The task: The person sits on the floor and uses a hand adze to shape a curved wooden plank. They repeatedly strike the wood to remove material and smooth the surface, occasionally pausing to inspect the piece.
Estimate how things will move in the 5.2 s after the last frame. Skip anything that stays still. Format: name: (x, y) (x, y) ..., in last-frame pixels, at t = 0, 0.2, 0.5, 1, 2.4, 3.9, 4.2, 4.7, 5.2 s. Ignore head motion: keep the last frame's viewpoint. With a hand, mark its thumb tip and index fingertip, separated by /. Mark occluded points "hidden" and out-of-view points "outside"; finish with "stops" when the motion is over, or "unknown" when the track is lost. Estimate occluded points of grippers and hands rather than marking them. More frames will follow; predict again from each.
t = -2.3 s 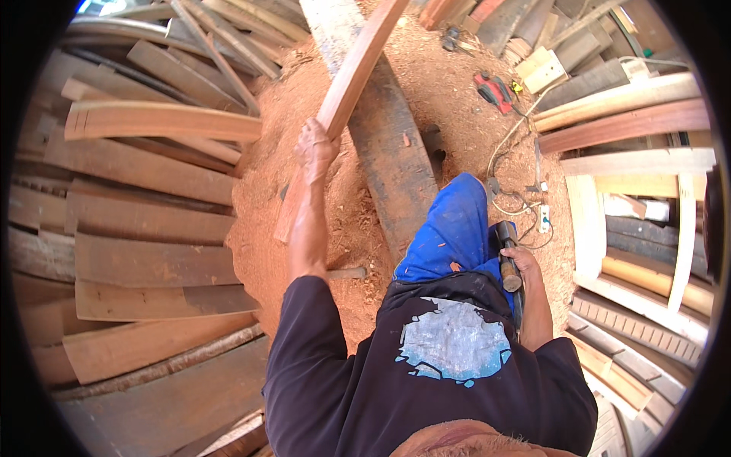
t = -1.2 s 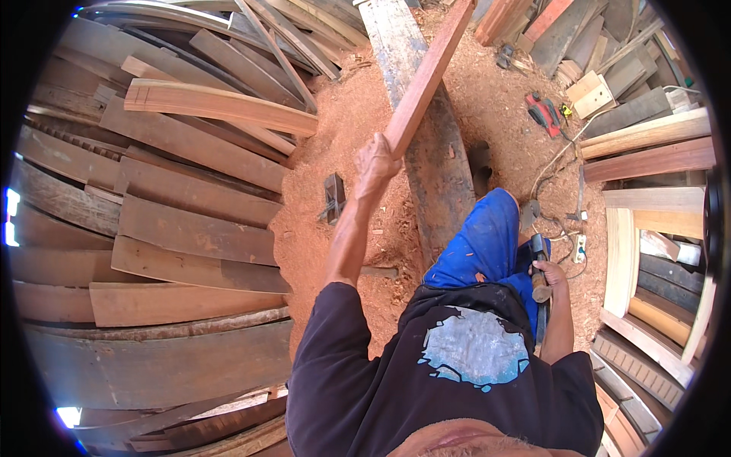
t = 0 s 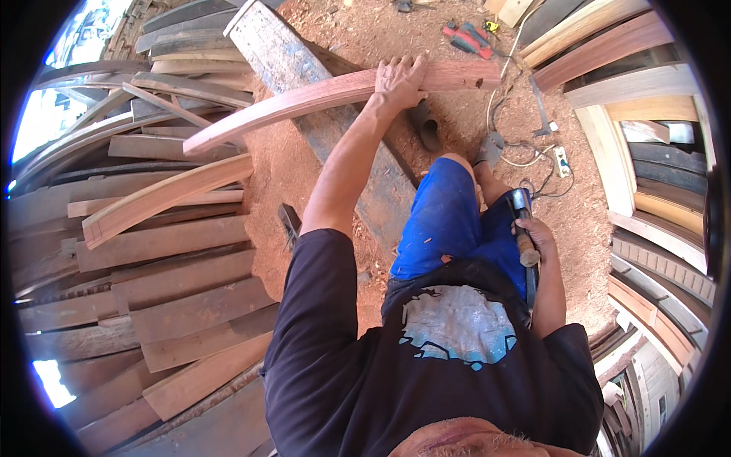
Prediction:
long reddish wooden plank with notched end: (339, 90) (342, 97) (355, 103) (374, 102) (331, 141) (307, 143) (321, 142) (318, 171) (331, 135)
left hand: (425, 95)/(419, 56) (421, 109)/(420, 72) (422, 131)/(404, 95) (441, 139)/(419, 95) (437, 211)/(433, 200) (355, 188)/(344, 180) (366, 187)/(351, 177) (352, 243)/(337, 226) (344, 182)/(330, 168)

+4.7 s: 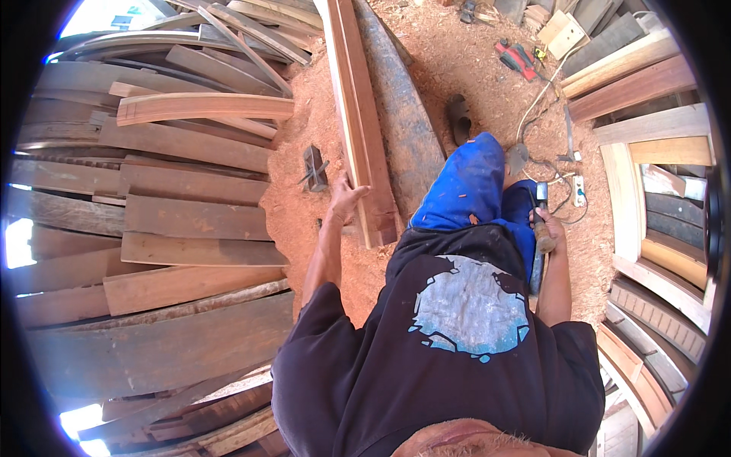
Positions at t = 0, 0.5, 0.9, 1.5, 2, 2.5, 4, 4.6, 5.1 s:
long reddish wooden plank with notched end: (358, 109) (377, 85) (374, 91) (346, 93) stops
chisel with round wooden handle: (543, 222) (541, 225) (543, 223) (546, 201) (361, 147) (324, 140) (380, 98) (383, 97) (372, 101)
dark-handled hand adze with wedge head: (537, 263) (537, 265) (540, 261) (537, 252) (477, 148) (459, 156) (482, 153) (482, 142) (493, 87)
left hand: (367, 188)/(357, 173) (376, 131)/(366, 119) (401, 163)/(392, 162) (448, 184)/(438, 152) (388, 146)/(373, 128) (343, 128)/(333, 124) (401, 91)/(397, 94) (402, 91)/(397, 93) (392, 93)/(391, 98)
right hand: (537, 208)/(532, 212) (537, 210)/(533, 216) (538, 208)/(534, 213) (537, 184)/(535, 186) (461, 117)/(458, 122) (437, 136)/(439, 143) (449, 165)/(453, 153) (442, 165)/(447, 159) (465, 69)/(464, 63)

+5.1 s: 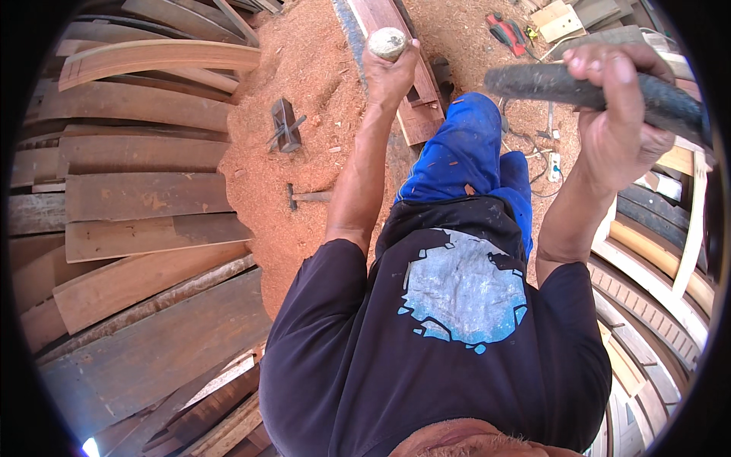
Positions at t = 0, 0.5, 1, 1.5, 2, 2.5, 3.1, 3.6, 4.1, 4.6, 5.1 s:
chisel with round wooden handle: (387, 47) (392, 47) (397, 40) (403, 40) (400, 52) (406, 59) (378, 61) (387, 50) (395, 54) (402, 57) (412, 72)
dark-handled hand adze with wedge head: (640, 97) (561, 42) (503, 18) (463, 8) (487, 7) (512, 59) (505, 111) (520, 118) (521, 118) (523, 119) (454, 39)
left hand: (414, 42)/(411, 48) (424, 45)/(415, 44) (421, 38)/(419, 44) (424, 31)/(421, 35) (428, 50)/(421, 49) (434, 57)/(423, 55) (412, 58)/(399, 59) (419, 48)/(407, 50) (424, 51)/(411, 53) (432, 56)/(419, 56) (443, 67)/(433, 65)

